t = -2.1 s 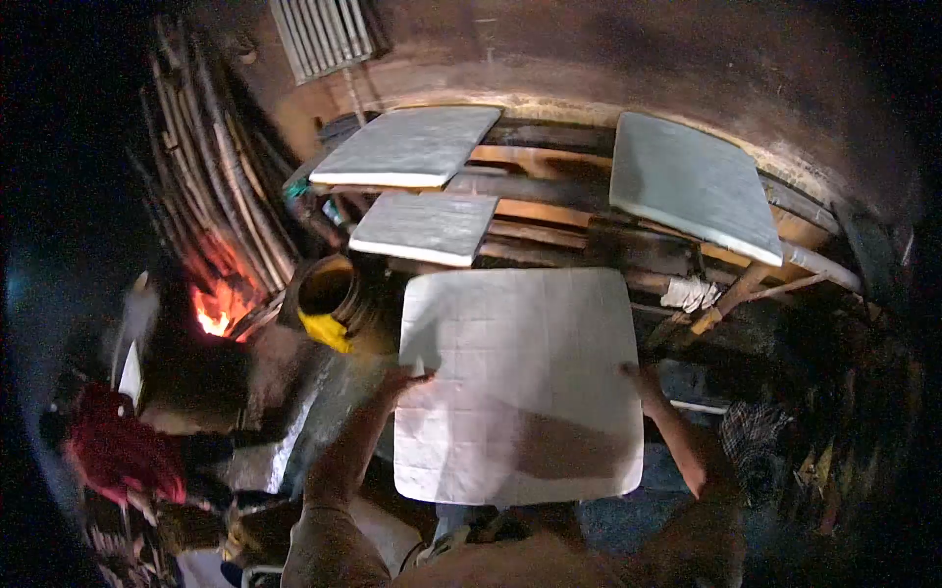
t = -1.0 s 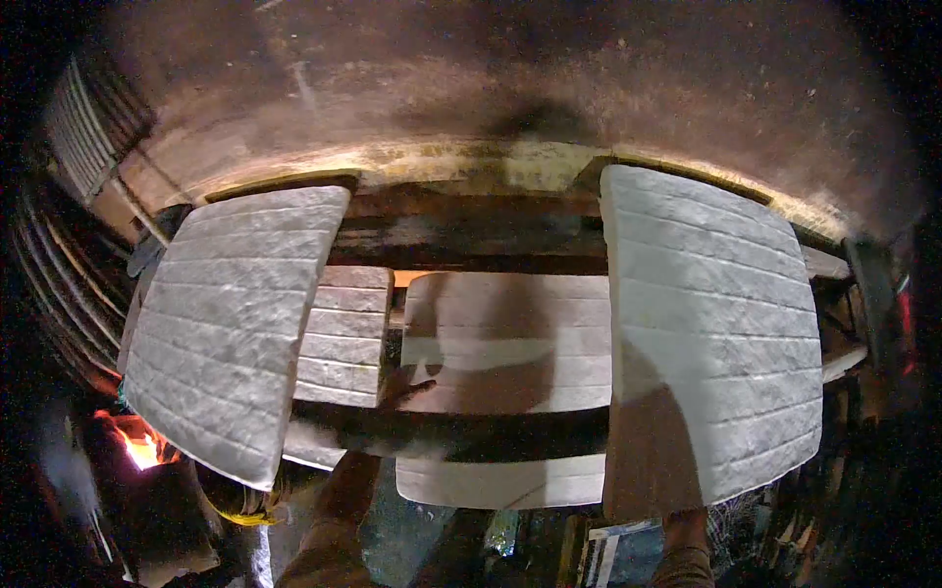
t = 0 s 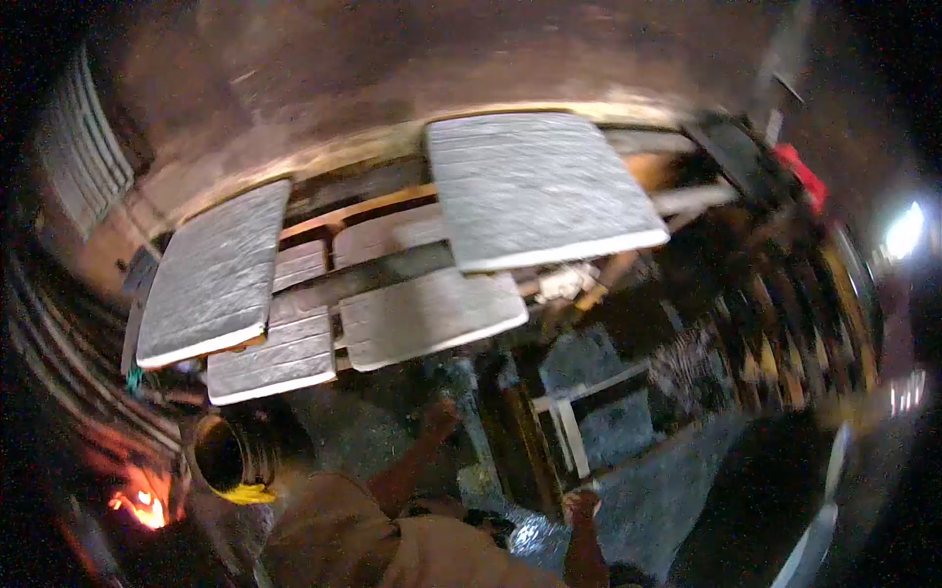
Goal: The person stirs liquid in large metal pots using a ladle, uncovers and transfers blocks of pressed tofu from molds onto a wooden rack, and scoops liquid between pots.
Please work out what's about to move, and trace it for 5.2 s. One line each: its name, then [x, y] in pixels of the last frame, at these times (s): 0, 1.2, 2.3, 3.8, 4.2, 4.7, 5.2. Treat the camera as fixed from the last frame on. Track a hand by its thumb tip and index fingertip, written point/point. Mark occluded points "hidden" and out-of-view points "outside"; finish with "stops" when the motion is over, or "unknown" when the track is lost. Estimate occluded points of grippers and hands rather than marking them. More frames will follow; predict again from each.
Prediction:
dark checkered cloth: [689, 367] [689, 367] [692, 367] [835, 465] [824, 508] [771, 526] [898, 329]
left hand: [454, 417]/[450, 405] [706, 519]/[703, 513] [701, 500]/[695, 495] [865, 454]/[865, 451] [850, 495]/[861, 485] [793, 520]/[799, 508] unknown
right hand: [596, 495]/[588, 496] [671, 582]/[666, 585] [700, 407]/[698, 406] [809, 496]/[803, 493] [809, 536]/[806, 522] [805, 521]/[812, 511] outside

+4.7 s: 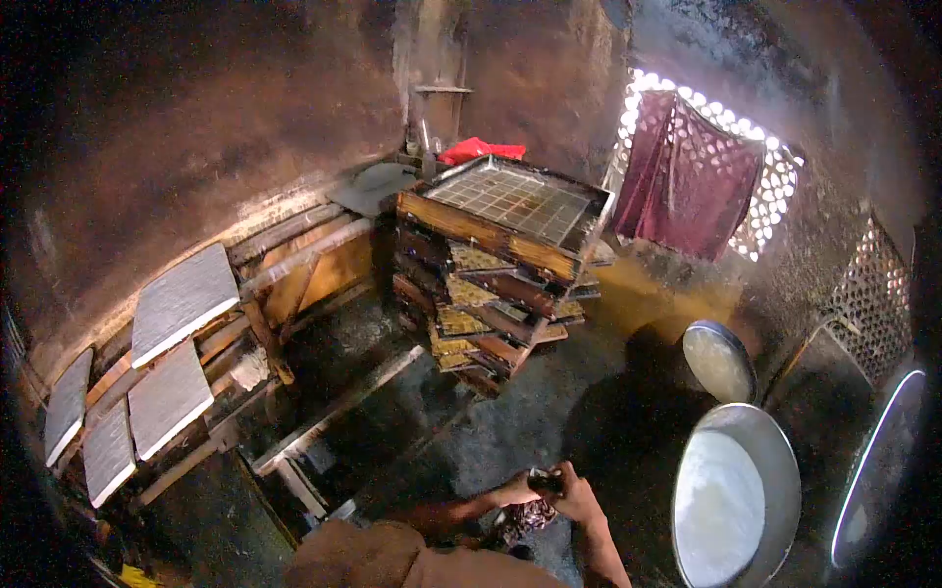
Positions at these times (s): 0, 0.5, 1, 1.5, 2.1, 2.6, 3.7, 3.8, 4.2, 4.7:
dark checkered cloth: [527, 510] [546, 183] hidden hidden [519, 203] stops
wide metal ladle with wooden handle: outside outside outside outside [810, 479] [746, 345] [760, 328] [764, 327] [812, 410] outside
left hand: [550, 492]/[555, 473] [543, 171]/[544, 174] [637, 259]/[640, 253] [549, 473]/[546, 473] [623, 429]/[620, 431] [629, 347]/[626, 352] [645, 307]/[640, 310] [648, 307]/[645, 311] [665, 336]/[663, 340] [591, 398]/[587, 405]
right hand: [553, 489]/[560, 472] [616, 586]/[621, 584] outside outside [763, 502]/[761, 507] [715, 355]/[715, 360] [751, 341]/[755, 345] [756, 344]/[761, 349] [783, 431]/[792, 441] outside

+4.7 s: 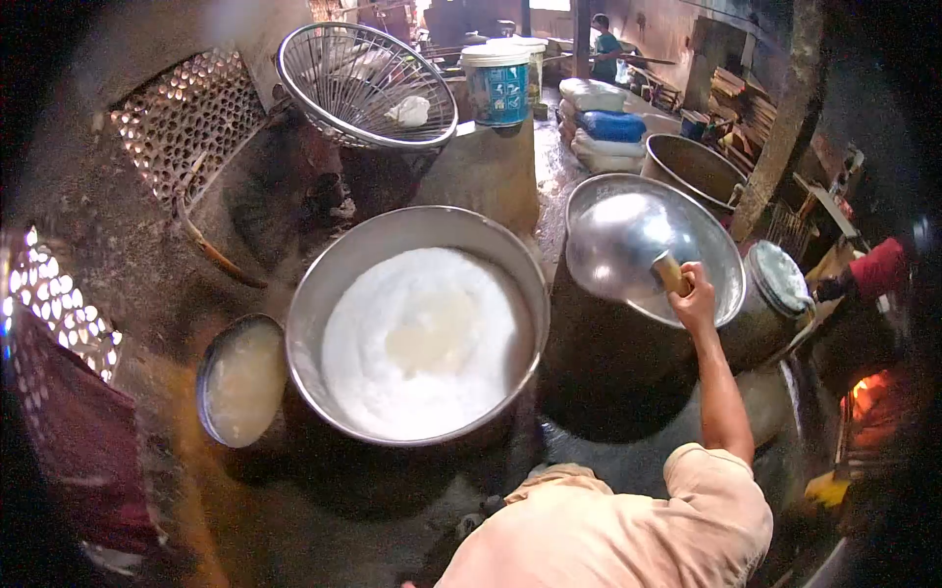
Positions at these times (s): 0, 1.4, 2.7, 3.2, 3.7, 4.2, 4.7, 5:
wide metal ladle with wooden handle: [630, 250] [658, 336] [213, 384] [257, 327] [264, 391] [224, 366] [317, 311] [400, 332]
left hand: [396, 558]/[405, 556] outside [322, 582]/[328, 581] [241, 535]/[248, 535] [203, 508]/[209, 513] [217, 511]/[227, 515] [228, 458]/[235, 462] [237, 452]/[240, 456]
right hand: [674, 288]/[683, 271] [652, 321]/[650, 315] [240, 427]/[242, 429] [279, 340]/[284, 345] [267, 425]/[269, 425] [234, 397]/[236, 397] [327, 354]/[332, 355] [401, 380]/[405, 379]

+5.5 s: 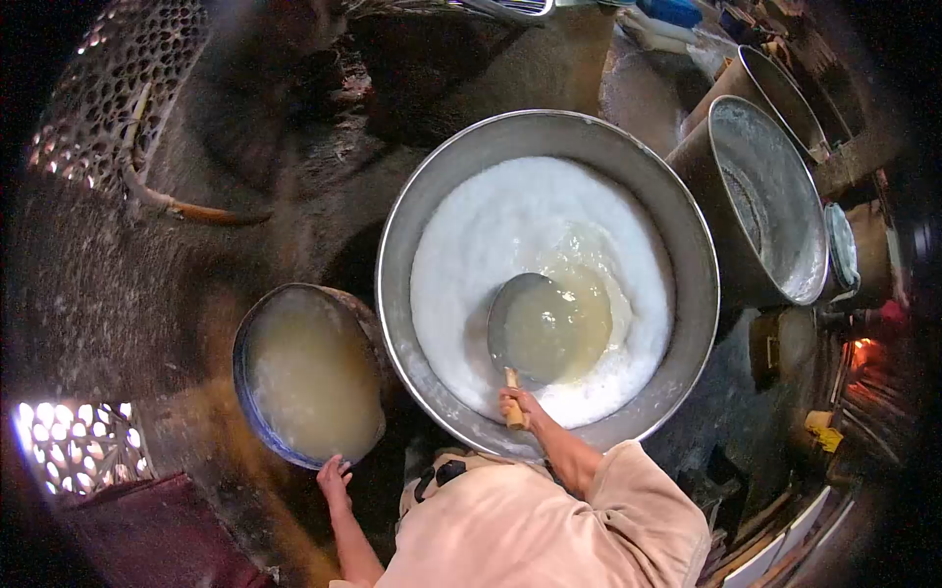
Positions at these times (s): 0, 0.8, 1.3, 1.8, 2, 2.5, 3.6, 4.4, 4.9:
wide metal ladle with wooden handle: [542, 329] [315, 327] [314, 383] [338, 358] [454, 324] [563, 320] [294, 331] [293, 377] [506, 313]
left hand: [335, 460]/[338, 457] [326, 541]/[332, 537] [346, 555]/[352, 551] [341, 503]/[345, 500] [344, 491]/[348, 487] [339, 495]/[342, 494] [340, 550]/[345, 546] [349, 528]/[352, 523] [347, 488]/[350, 484]
right hand: [503, 391]/[507, 393] [355, 344]/[357, 334] [354, 431]/[357, 430] [413, 426]/[417, 423] [519, 400]/[525, 400] [557, 388]/[562, 386] [329, 338]/[339, 343] [352, 431]/[352, 428] [551, 394]/[556, 392]

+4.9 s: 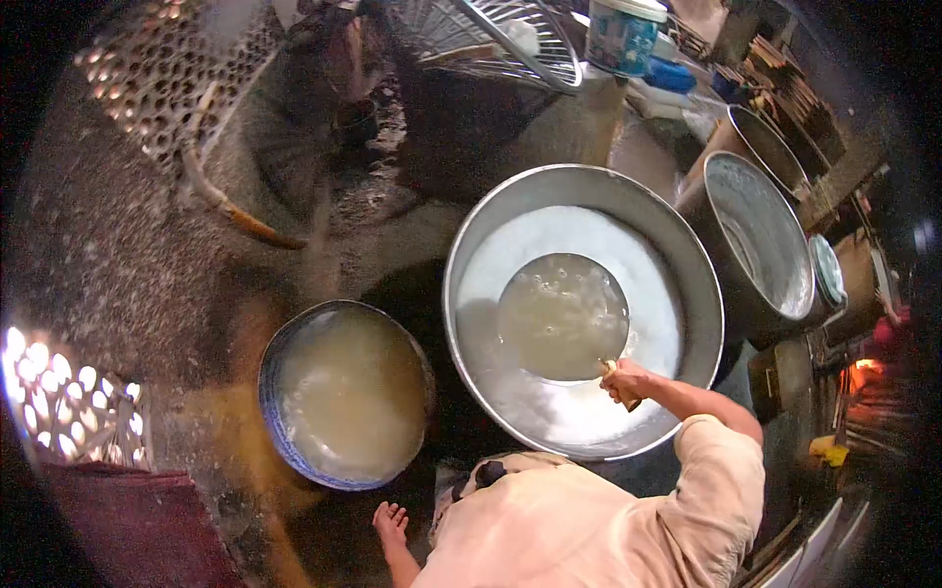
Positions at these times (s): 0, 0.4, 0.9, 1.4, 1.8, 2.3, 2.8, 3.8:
wide metal ladle with wooden handle: [562, 318] [598, 343] [488, 317] [356, 337] [367, 403] [358, 371] [571, 320] [428, 310]
left hand: [382, 506]/[384, 504] [381, 501]/[381, 502] [370, 509]/[372, 508] [356, 578]/[360, 576] outside [369, 556]/[370, 553] [384, 511]/[385, 510] [359, 522]/[363, 519]
right hand: [602, 385]/[606, 385] [591, 402]/[594, 400] [496, 398]/[496, 400] [397, 346]/[407, 349] [401, 440]/[403, 443] [421, 426]/[422, 423] [605, 384]/[610, 383] [458, 395]/[462, 395]

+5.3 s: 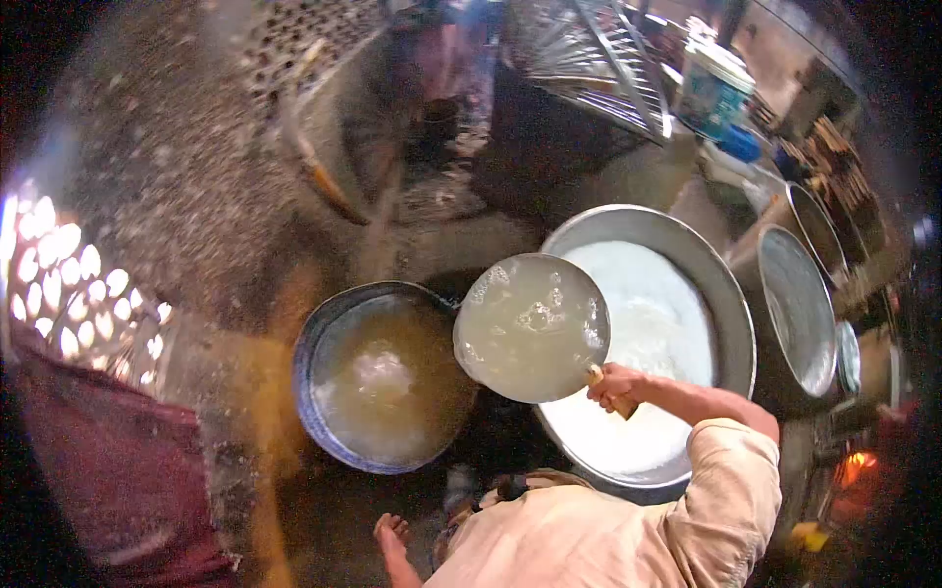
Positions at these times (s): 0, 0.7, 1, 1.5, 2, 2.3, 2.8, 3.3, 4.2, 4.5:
wide metal ladle with wooden handle: [533, 328] [633, 370] [639, 374] [709, 312] [573, 294] [582, 338] [648, 403] [722, 354] [611, 398] [593, 386]
left hand: [384, 517]/[387, 515] [441, 456]/[437, 456] [485, 414]/[479, 413] [513, 391]/[509, 389] [539, 405]/[514, 391] [539, 404]/[517, 391] [539, 402]/[518, 389] [529, 399]/[510, 391] [542, 404]/[516, 389] [541, 405]/[515, 385]
right hand: [590, 394]/[595, 396] [622, 428]/[625, 425] [631, 426]/[634, 423] [735, 357]/[740, 350] [617, 318]/[614, 301] [623, 357]/[611, 341] [675, 420]/[672, 408] [758, 378]/[756, 367] [646, 429]/[647, 419] [650, 421]/[647, 400]

